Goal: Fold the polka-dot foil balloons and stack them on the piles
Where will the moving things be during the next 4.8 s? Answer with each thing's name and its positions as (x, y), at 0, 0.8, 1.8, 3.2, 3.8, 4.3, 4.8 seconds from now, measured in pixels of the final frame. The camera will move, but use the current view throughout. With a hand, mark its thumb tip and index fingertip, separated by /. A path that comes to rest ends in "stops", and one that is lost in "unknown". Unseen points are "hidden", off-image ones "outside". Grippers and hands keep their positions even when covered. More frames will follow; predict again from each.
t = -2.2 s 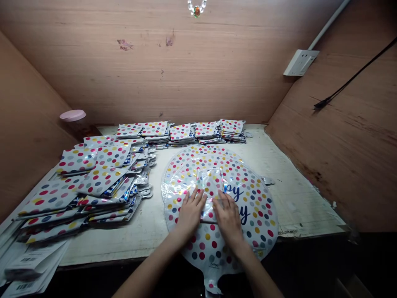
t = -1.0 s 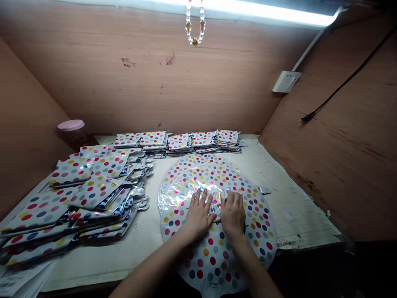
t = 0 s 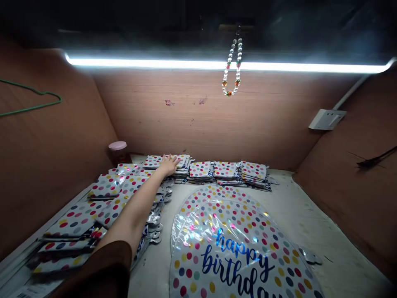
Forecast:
polka-dot foil balloon: (236, 265) (240, 280) (233, 252) (241, 239) (237, 217) (254, 195) outside
left hand: (178, 164)/(181, 160) outside outside (193, 220)/(196, 220) (235, 229)/(238, 209) (243, 184)/(240, 182) (232, 257)/(242, 256)
right hand: outside/(248, 261) outside (251, 228)/(251, 235) (314, 278)/(308, 274) (285, 222)/(289, 225) (267, 266)/(267, 246) unknown

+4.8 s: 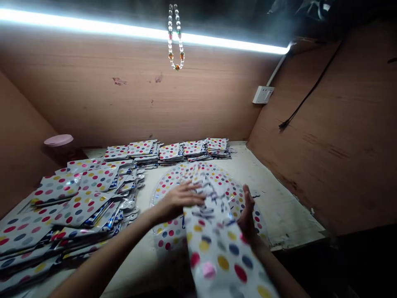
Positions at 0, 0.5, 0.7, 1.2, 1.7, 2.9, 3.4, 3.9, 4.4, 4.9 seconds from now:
polka-dot foil balloon: (214, 228) (200, 231) (199, 215) (195, 207) (195, 219) (197, 214) (194, 204) (116, 152) stops
polka-dot foil balloon: (174, 232) (174, 232) (174, 232) (174, 232) (174, 232) (174, 232) (174, 232) (174, 232) (201, 212) (200, 216)
left hand: (195, 204)/(203, 203) (182, 231)/(189, 228) (179, 216)/(180, 211) (198, 213)/(200, 201) (191, 250)/(199, 218) (201, 234)/(198, 206) (178, 205)/(184, 192) (116, 155)/(121, 149) (166, 209)/(171, 186) (190, 263)/(196, 260)

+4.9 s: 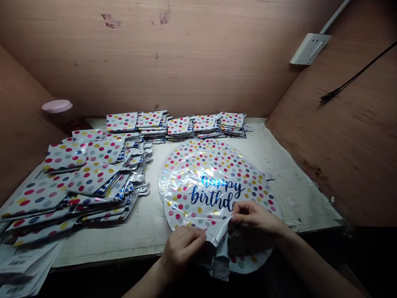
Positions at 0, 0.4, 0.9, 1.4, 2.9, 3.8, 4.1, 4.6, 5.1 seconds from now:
polka-dot foil balloon: (218, 201) (215, 178) (217, 184) (222, 180) (263, 200) (200, 198) (198, 191) (197, 190) (197, 201)
left hand: (201, 240)/(207, 238) (201, 246)/(208, 232) (213, 210)/(211, 185) (179, 184)/(188, 174) (215, 164)/(228, 163) (191, 209)/(195, 199) (188, 192)/(187, 179) (201, 215)/(199, 186) (181, 209)/(181, 195)
right hand: (232, 218)/(236, 218) (229, 164)/(229, 167) (245, 208)/(242, 188) (261, 196)/(252, 192) unknown

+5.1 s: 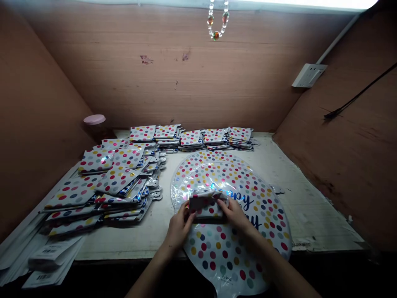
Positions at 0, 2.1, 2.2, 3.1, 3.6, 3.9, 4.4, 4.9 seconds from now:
polka-dot foil balloon: (207, 207) (113, 147) (113, 143) stops
polka-dot foil balloon: (233, 230) (233, 230) (222, 208) (232, 201) (231, 206) (226, 202) (234, 213) (230, 192)
polka-dot foil balloon: hidden hidden hidden (229, 242) (235, 243) (224, 243) (226, 233) (227, 226)
left hand: (192, 215)/(192, 201) (114, 144)/(114, 141) (127, 143)/(128, 136) (219, 187)/(219, 177) (224, 275)/(228, 279) (225, 275)/(223, 247) (186, 232)/(195, 225) (187, 190)/(187, 192)

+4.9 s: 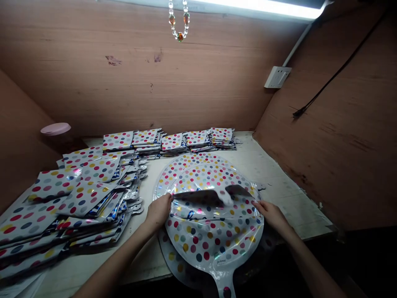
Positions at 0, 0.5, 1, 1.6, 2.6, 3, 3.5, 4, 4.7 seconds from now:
polka-dot foil balloon: (212, 197) (213, 204) (210, 203) (212, 208) (215, 204) (211, 205) (211, 203) (212, 201) (214, 199)
polka-dot foil balloon: (214, 230) (211, 240) (210, 244) (215, 248) stops
left hand: (171, 198)/(171, 201) (208, 288)/(223, 278) (225, 289)/(238, 260) (178, 219)/(174, 197) (172, 204)/(170, 206) (194, 216)/(197, 199) unknown
right hand: (253, 203)/(258, 212) (255, 200)/(259, 209) (261, 204)/(262, 208) (273, 227)/(265, 215) (263, 211)/(265, 220) (262, 214)/(261, 210) (276, 226)/(269, 217) (279, 212)/(276, 215) (265, 209)/(258, 206)

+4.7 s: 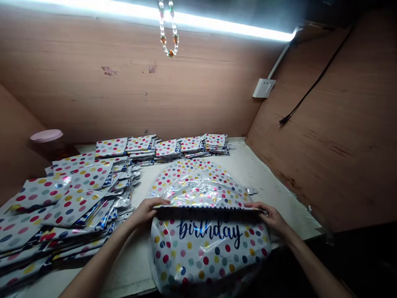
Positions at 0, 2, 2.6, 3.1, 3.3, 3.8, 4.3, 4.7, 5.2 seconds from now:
polka-dot foil balloon: (208, 204) (240, 212) (196, 245) (192, 205) (191, 213) (186, 216) (183, 223) (182, 221) (185, 225)
left hand: (158, 212)/(170, 205) (194, 188)/(199, 185) (187, 252)/(195, 245) (176, 223)/(174, 208) (181, 216)/(181, 202) (195, 232)/(188, 208) (179, 210)/(179, 195) (176, 187)/(175, 186) (185, 207)/(185, 201)

